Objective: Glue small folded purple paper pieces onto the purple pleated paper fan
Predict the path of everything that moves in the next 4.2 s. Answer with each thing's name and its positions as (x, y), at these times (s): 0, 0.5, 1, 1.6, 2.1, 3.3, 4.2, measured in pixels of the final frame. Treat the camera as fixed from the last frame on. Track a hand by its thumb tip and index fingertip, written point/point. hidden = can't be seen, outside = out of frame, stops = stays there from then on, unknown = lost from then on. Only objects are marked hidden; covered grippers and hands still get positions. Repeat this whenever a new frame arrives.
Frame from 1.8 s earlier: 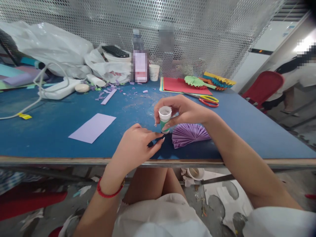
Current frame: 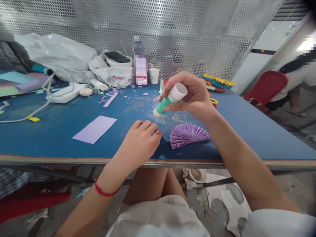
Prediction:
green and white glue stick: (168, 101) (167, 113) (162, 125) (161, 126) (162, 128) (161, 121) (157, 123)
small folded purple paper piece: (159, 136) (163, 137) (163, 140) (164, 141) (165, 143) (161, 135) (160, 136)
left hand: (159, 135)/(158, 136) (162, 146)/(156, 141) (163, 151)/(159, 144) (162, 149)/(159, 144) (162, 151)/(161, 147) (157, 142)/(156, 139) (156, 141)/(156, 139)
right hand: (167, 111)/(169, 94) (161, 125)/(159, 110) (157, 136)/(153, 124) (158, 136)/(154, 126) (158, 138)/(153, 127) (156, 131)/(152, 120) (154, 131)/(148, 120)

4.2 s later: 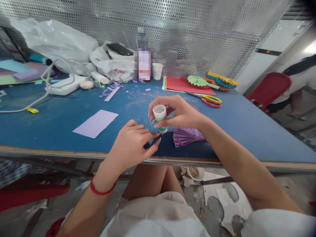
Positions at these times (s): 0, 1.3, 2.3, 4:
green and white glue stick: (160, 119) (182, 97) (187, 101) (195, 136)
small folded purple paper piece: (162, 133) hidden (157, 116) (174, 140)
left hand: (158, 138)/(158, 136) (160, 128)/(157, 134) (152, 118)/(150, 117) (166, 146)/(171, 146)
right hand: (157, 127)/(152, 116) (176, 100)/(180, 82) (166, 117)/(176, 108) (191, 138)/(184, 137)

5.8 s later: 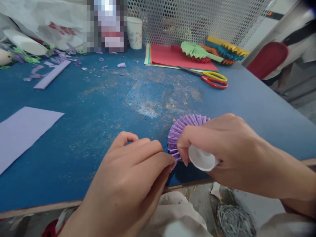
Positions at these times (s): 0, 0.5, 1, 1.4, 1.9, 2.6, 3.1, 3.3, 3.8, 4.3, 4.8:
green and white glue stick: (203, 157) (226, 155) (222, 160) (230, 163) (222, 153) (218, 162) (218, 138) (218, 140) (210, 135) (187, 67) (138, 43)
purple pleated paper fan: (184, 135) (182, 138) (187, 141) (190, 147) (186, 145) (187, 144) (189, 151) (189, 152) (188, 148) (195, 143) (195, 143)
lavender paper rectangle: (23, 133) (23, 133) (23, 133) (23, 133) (23, 133) (23, 133) (23, 133) (23, 133) (23, 133) (46, 130) (44, 121)
small folded purple paper piece: (176, 161) (176, 158) (181, 162) (184, 162) (182, 156) (181, 154) hidden hidden hidden hidden hidden
left hand: (167, 157)/(174, 168) (168, 171)/(175, 162) (169, 173)/(176, 158) (172, 178)/(178, 156) (180, 183)/(179, 155) (176, 182)/(178, 156) (174, 179)/(178, 160) (176, 178)/(177, 166) (163, 180)/(162, 160) (14, 156)/(19, 105) outside/(10, 125)
right hand: (203, 152)/(189, 160) (192, 154)/(189, 151) (204, 157)/(200, 164) (204, 163)/(205, 167) (205, 149)/(199, 156) (199, 156)/(198, 159) (202, 140)/(196, 140) (196, 149)/(192, 144) (191, 146)/(192, 140) (199, 67)/(182, 66) (128, 72)/(125, 63)

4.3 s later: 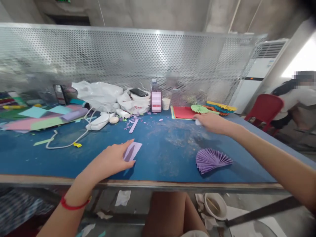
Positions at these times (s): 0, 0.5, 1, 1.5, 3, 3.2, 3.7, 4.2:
green and white glue stick: (198, 122) (172, 111) (170, 106) (167, 108) (167, 110) stops
lavender paper rectangle: (131, 151) (130, 147) (130, 149) (129, 144) (190, 124) (185, 129) stops
left hand: (131, 159)/(132, 139) (120, 150)/(125, 147) (128, 155)/(137, 147) (120, 146)/(136, 144) (139, 120)/(137, 117) (134, 122)/(132, 119) (132, 116)/(130, 109) (132, 115)/(134, 105)
right hand: (204, 122)/(196, 122) (165, 123)/(164, 118) (164, 117)/(163, 114) (155, 119)/(154, 116) (190, 125)/(187, 121) (187, 130)/(183, 127) (184, 134)/(181, 130) (185, 132)/(182, 128)

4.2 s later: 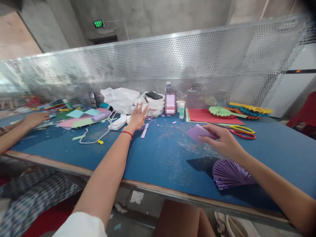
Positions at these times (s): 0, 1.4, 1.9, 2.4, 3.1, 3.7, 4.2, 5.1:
green and white glue stick: (182, 112) (182, 112) (182, 112) (187, 112) (202, 112) (215, 120) (199, 149) (197, 156)
lavender paper rectangle: (199, 134) (171, 117) (144, 125) stops
small folded purple paper piece: hidden hidden hidden (177, 120) (193, 164) (195, 168) (194, 167) (192, 169)
left hand: (146, 116)/(148, 106) (152, 112)/(150, 111) (144, 105)/(147, 106) (176, 117)/(176, 119) (189, 166)/(191, 169) (189, 162)/(195, 158) (182, 168)/(191, 169) (183, 169)/(190, 173)
right hand: (200, 136)/(197, 131) (169, 115)/(169, 115) unknown

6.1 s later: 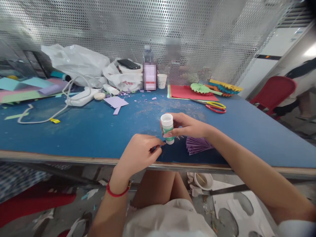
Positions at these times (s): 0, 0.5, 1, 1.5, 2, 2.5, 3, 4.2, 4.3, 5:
green and white glue stick: (168, 129) (169, 128) (169, 128) (173, 123) (174, 120) (177, 116) (182, 107) (171, 122) (169, 125) (168, 128)
small folded purple paper piece: (166, 143) (166, 142) (167, 142) (163, 138) (159, 133) (159, 131) (165, 134) (167, 137) (166, 138) (165, 139)
left hand: (156, 144)/(165, 147) (157, 143)/(164, 147) (157, 144)/(164, 147) (156, 141)/(162, 141) (159, 132)/(161, 139) (157, 132)/(159, 137) (156, 138)/(164, 132) (160, 138)/(161, 139) stops
right hand: (164, 137)/(165, 131) (165, 136)/(167, 130) (165, 135)/(167, 129) (169, 131)/(170, 125) (172, 135)/(168, 124) (172, 127)/(172, 118) (175, 114)/(179, 109) (166, 129)/(169, 123) (164, 132)/(168, 126) (163, 135)/(167, 129)

